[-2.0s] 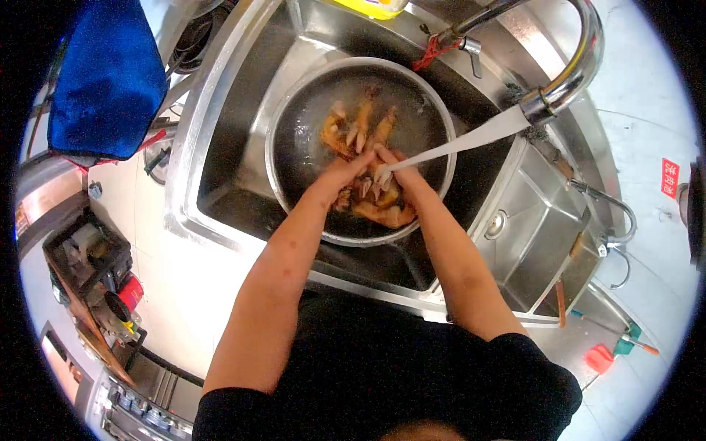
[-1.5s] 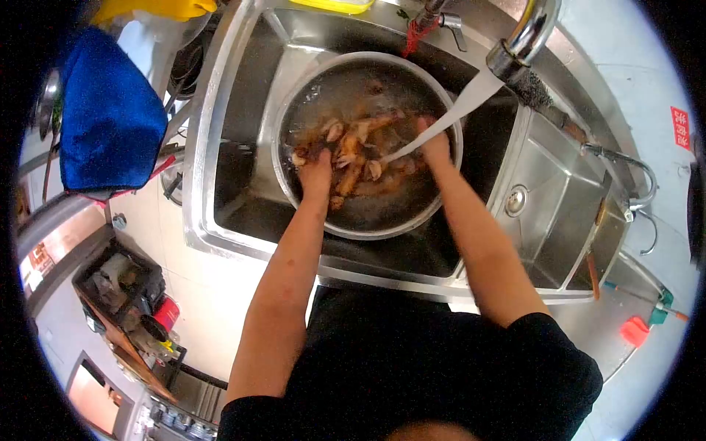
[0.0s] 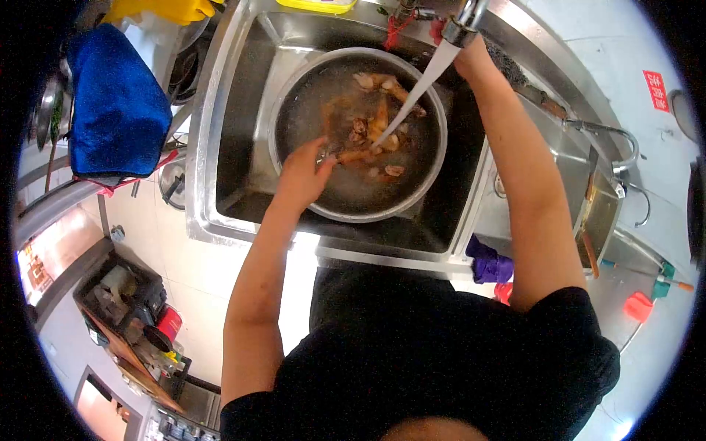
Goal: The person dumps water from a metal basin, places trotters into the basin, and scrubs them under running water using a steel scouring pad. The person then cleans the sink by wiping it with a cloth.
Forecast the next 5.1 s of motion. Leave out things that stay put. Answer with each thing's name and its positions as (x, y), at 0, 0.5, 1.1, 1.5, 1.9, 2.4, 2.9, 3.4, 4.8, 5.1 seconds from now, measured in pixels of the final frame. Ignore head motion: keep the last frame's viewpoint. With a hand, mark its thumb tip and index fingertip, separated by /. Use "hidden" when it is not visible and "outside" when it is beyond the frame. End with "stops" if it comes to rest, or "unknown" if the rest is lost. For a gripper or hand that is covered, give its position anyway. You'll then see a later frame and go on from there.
round metal basin: (357, 135) (357, 135) (357, 135) (357, 135) (356, 134) (363, 138) (417, 185) (451, 195) (358, 142) (344, 133)
chrome faucet lever: (431, 15) (406, 4) outside stops
left hand: (329, 160)/(321, 138) (314, 190)/(301, 164) (379, 186)/(374, 161) (350, 180)/(337, 159) (284, 138)/(270, 132) (260, 131)/(252, 132) (292, 175)/(285, 154) (366, 204)/(361, 195) (276, 145)/(262, 150) (269, 150)/(259, 147)
right hand: (444, 19)/(434, 22) (393, 129)/(394, 122) (391, 188)/(391, 170) (403, 183)/(410, 159) (437, 141)/(445, 135) (458, 152)/(465, 151) (508, 191)/(500, 188) (525, 191)/(517, 187) (443, 142)/(449, 139) (460, 175)/(464, 159)

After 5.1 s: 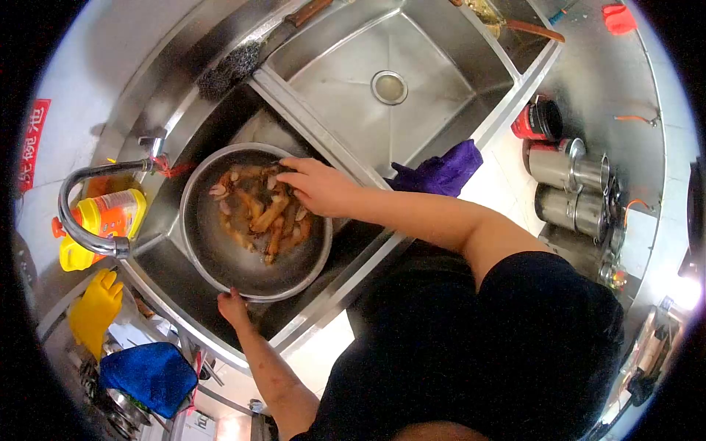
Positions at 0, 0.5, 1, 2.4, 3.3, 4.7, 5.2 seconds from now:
purple cloth: (439, 172) (439, 172) (439, 172) (429, 180) (369, 146) (309, 78) (376, 42)
left hand: (234, 290)/(229, 294) (273, 320)/(267, 316) (331, 268)/(322, 262) (350, 238)/(342, 231) (348, 136)/(339, 119) stops
right hand: (301, 184)/(287, 172) (402, 89)/(393, 84) (392, 104)/(390, 101) (462, 179)/(440, 175) (423, 158)/(406, 158) (317, 102)/(304, 99) (384, 47)/(376, 35)

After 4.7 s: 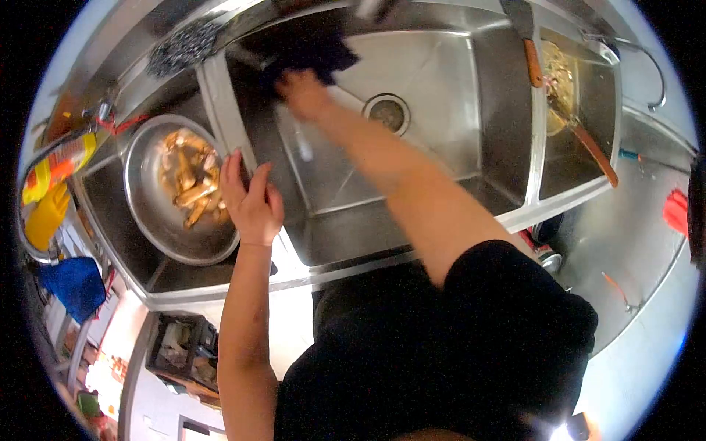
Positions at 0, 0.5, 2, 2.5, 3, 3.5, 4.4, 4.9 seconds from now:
purple cloth: (309, 58) (414, 54) (475, 90) (465, 181) (291, 231) (222, 100) (334, 150) (308, 142)
left hand: (266, 186)/(267, 165) (266, 186)/(268, 166) (268, 188)/(270, 168) (269, 190)/(266, 170) (261, 279)/(245, 268) (261, 282)/(251, 270) (265, 275)/(261, 264) (266, 274)/(262, 263)
right hand: (293, 98)/(283, 86) (414, 70)/(415, 49) (487, 108)/(485, 104) (470, 198)/(465, 190) (291, 293)/(273, 288) (230, 125)/(212, 118) (338, 141)/(328, 138) (316, 157)/(308, 153)

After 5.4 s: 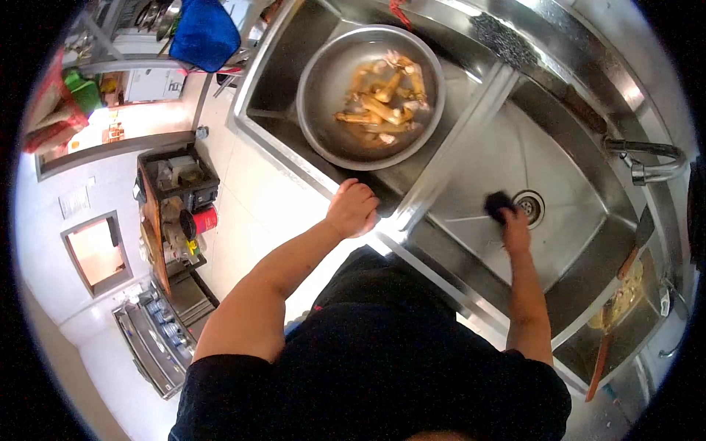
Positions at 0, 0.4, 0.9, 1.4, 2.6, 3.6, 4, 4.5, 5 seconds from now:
purple cloth: (500, 206) (543, 229) (504, 269) (555, 298) (589, 274) (394, 273) (292, 199) (227, 120) (289, 2)
left hand: (373, 212)/(376, 204) (368, 217)/(367, 213) (521, 252)/(521, 251) (534, 292)/(569, 282) (575, 274)/(588, 265) (258, 239)/(259, 226) (237, 238)/(237, 230) (219, 191)/(221, 184) (223, 182)/(226, 174)
right hand: (504, 214)/(509, 207) (539, 231)/(555, 220) (497, 275)/(525, 249) (547, 298)/(557, 268) (586, 281)/(597, 275) (397, 290)/(382, 272) (298, 218)/(285, 198) (231, 136)/(222, 127) (287, 5)/outside

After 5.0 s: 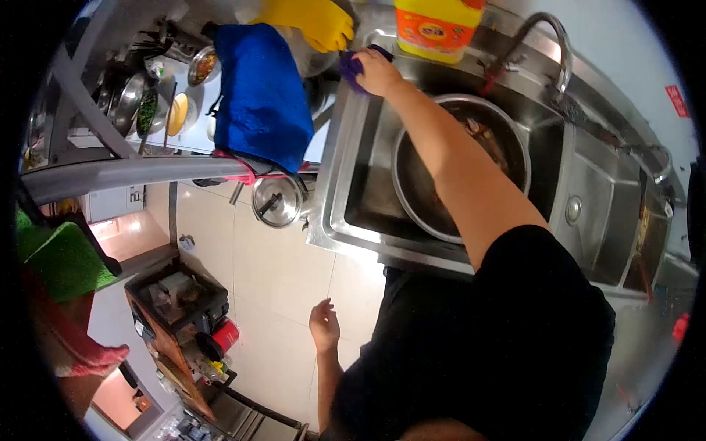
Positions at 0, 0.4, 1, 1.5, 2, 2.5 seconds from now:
purple cloth: (360, 67) (349, 244) (565, 294) (624, 293) (639, 261) (571, 295)
left hand: (329, 311)/(328, 301) (330, 307)/(332, 299) (415, 307)/(419, 300) (479, 313)/(483, 305) (497, 314)/(498, 305) (408, 324)/(408, 316)
right hand: (358, 72)/(356, 58) (355, 261)/(349, 246) (554, 304)/(566, 297) (619, 292)/(628, 292) (636, 265)/(642, 259) (565, 302)/(573, 295)

